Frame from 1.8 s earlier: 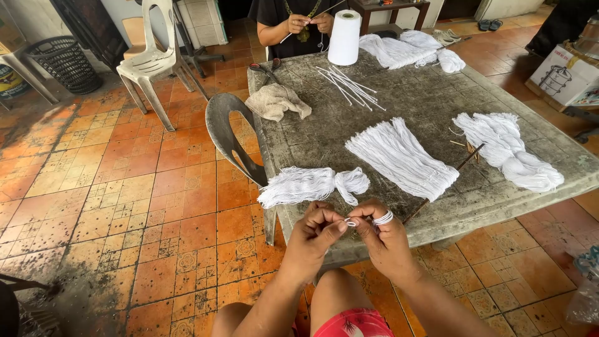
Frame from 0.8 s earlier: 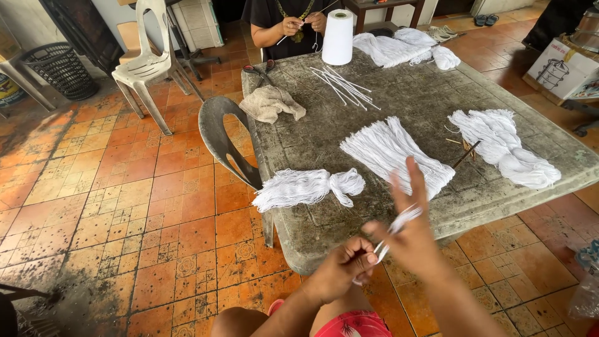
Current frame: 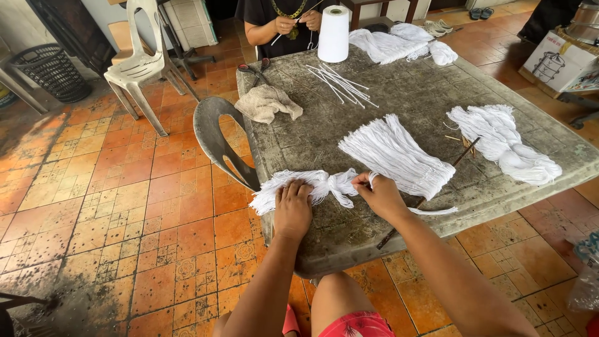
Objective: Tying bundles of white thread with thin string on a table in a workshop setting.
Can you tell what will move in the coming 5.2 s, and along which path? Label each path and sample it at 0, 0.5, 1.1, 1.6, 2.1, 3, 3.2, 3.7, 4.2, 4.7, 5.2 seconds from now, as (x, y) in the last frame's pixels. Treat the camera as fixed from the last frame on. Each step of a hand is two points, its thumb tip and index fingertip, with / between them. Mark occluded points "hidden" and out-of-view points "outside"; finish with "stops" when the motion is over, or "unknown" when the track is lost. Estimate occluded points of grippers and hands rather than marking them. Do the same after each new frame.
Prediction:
small bunch of looped white strings: (412, 210) (419, 213) (477, 171) (403, 234) (421, 246) (419, 247) (424, 248) (402, 221) (389, 229) (361, 259) (385, 223)
left hand: (311, 198)/(311, 190) (311, 198)/(310, 191) (306, 198)/(309, 188) (385, 204)/(386, 188) (298, 224)/(298, 224) (309, 232)/(305, 233) (306, 224)/(308, 226) (306, 210)/(301, 208) (353, 229)/(353, 228) (343, 225)/(342, 222) (346, 224)/(347, 225)
right hand: (357, 187)/(354, 185) (350, 177)/(350, 177) (503, 119)/(503, 121) (379, 194)/(376, 199) (421, 210)/(418, 213) (421, 211)/(417, 211) (433, 207)/(428, 209) (377, 226)/(378, 227) (357, 227)/(354, 226) (349, 230)/(350, 225) (355, 220)/(358, 214)

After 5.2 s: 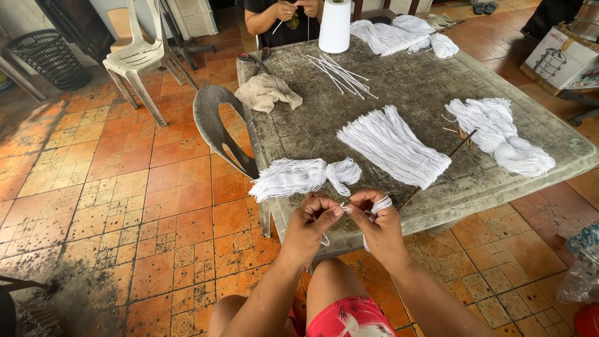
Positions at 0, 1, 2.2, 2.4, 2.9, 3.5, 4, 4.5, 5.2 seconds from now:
small bunch of looped white strings: (378, 208) (389, 204) (360, 141) (415, 156) (409, 141) (403, 221) (413, 229) (415, 229) (462, 214)
left hand: (340, 208)/(341, 209) (366, 221)/(364, 223) (319, 184)/(314, 170) (318, 185)/(314, 170) (346, 168)/(346, 154) (318, 211)/(314, 215) (295, 204)/(295, 203) (297, 216)/(295, 216) (278, 204)/(278, 203)
right hand: (349, 205)/(353, 200) (380, 183)/(404, 140) (351, 154)/(351, 154) (403, 110)/(401, 112) (396, 153)/(390, 155) (403, 178)/(404, 187) (418, 188)/(417, 195) (414, 189)/(412, 195) (442, 182)/(446, 180)

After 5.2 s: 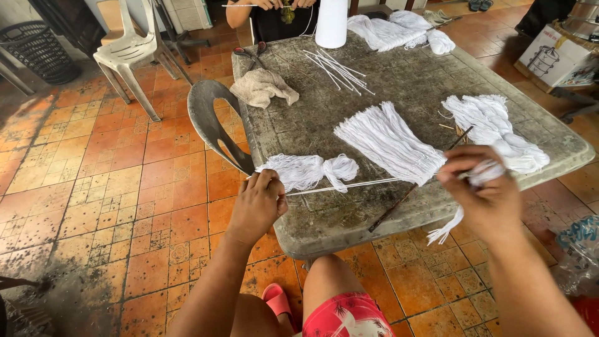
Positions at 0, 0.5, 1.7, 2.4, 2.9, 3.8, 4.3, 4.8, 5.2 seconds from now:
small bunch of looped white strings: (462, 208) (360, 240) (373, 207) (361, 225) (421, 194) (362, 153) (366, 151) (450, 153) (432, 156)
left hand: (276, 199)/(276, 198) (345, 216)/(343, 207) (339, 207)/(339, 208) (344, 202)/(343, 202) (349, 207)/(348, 206) (316, 180)/(311, 177) (316, 179)/(312, 175) (314, 176)/(311, 175) (379, 174)/(374, 158)
right hand: (442, 175)/(447, 174) (348, 208)/(345, 207) (346, 204)/(348, 200) (357, 217)/(353, 223) (447, 154)/(429, 134) (352, 165)/(351, 162) (352, 157)/(353, 155) (458, 108)/(462, 109) (410, 158)/(406, 158)

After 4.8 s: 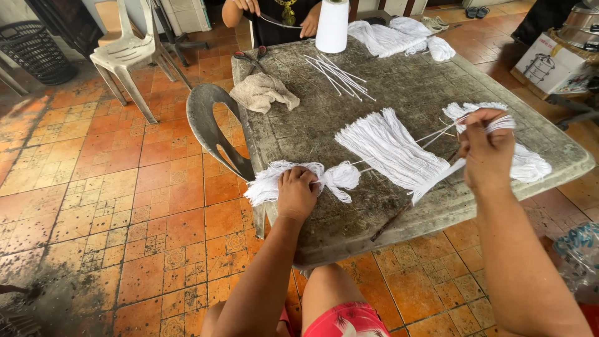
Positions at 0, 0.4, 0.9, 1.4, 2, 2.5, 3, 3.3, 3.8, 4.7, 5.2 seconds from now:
small bunch of looped white strings: (459, 165) (443, 169) (399, 227) (417, 229) (413, 232) (440, 223) (387, 229) (373, 239) (357, 249) (365, 230) (405, 209)
left hand: (317, 184)/(313, 183) (389, 187)/(383, 169) (343, 214)/(337, 220) (292, 207)/(292, 206) (292, 227)/(289, 230) (293, 217)/(284, 206) (360, 231)/(357, 212) (342, 224)/(340, 223) (331, 219)/(331, 218) (343, 227)/(341, 224) (345, 230)/(345, 231)
right hand: (468, 119)/(472, 120) (420, 170)/(416, 169) (403, 183)/(404, 186) (416, 198)/(418, 201) (403, 199)/(406, 199) (434, 191)/(440, 177) (344, 226)/(346, 206) (359, 220)/(359, 201) (342, 225)/(341, 221) (374, 209)/(368, 216) (451, 156)/(420, 141)

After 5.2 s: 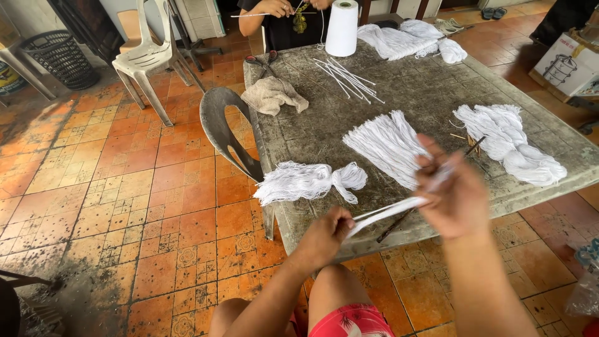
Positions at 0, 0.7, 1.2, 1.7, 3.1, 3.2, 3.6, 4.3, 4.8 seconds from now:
small bunch of looped white strings: (407, 203) (420, 188) (413, 146) (427, 189) (412, 232) (416, 232) (412, 235) (434, 213) (382, 220)
left hand: (350, 225)/(350, 226) (317, 190)/(317, 177) (316, 189)/(317, 177) (317, 189)/(316, 177) (299, 214)/(298, 213) (289, 207)/(289, 206) (298, 214)/(294, 215) (300, 214)/(298, 202) (366, 208)/(363, 192)
right hand: (450, 151)/(422, 136) (358, 166)/(358, 164) (391, 157)/(388, 151) (368, 158)/(367, 162) (416, 201)/(415, 206) (420, 203)/(419, 208) (418, 201)/(414, 205) (436, 184)/(443, 173) (352, 208)/(349, 189)

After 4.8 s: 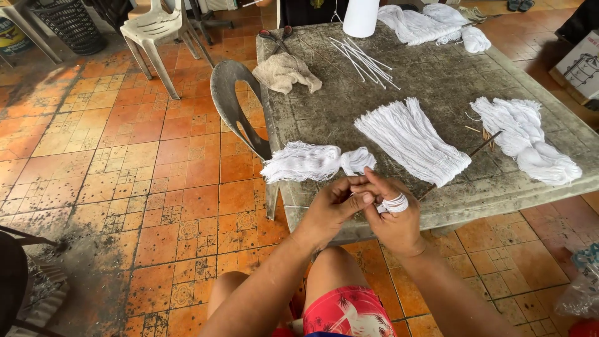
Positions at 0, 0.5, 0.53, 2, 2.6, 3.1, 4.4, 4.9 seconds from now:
small bunch of looped white strings: (394, 205) (361, 232) (360, 232) (372, 212) (370, 216) (394, 210) (408, 158) (422, 165)
left hand: (380, 192)/(376, 176) (367, 213)/(368, 208) (365, 212)/(367, 206) (356, 193)/(357, 192) (355, 195)/(353, 194) (385, 216)/(385, 220) (336, 176)/(333, 172) (341, 165)/(346, 156)
right hand: (364, 192)/(363, 171) (358, 201)/(346, 208) (359, 202)/(346, 205) (381, 195)/(377, 204) (359, 210)/(368, 222) (378, 191)/(399, 147) (412, 117)/(407, 123) (404, 172)/(397, 179)

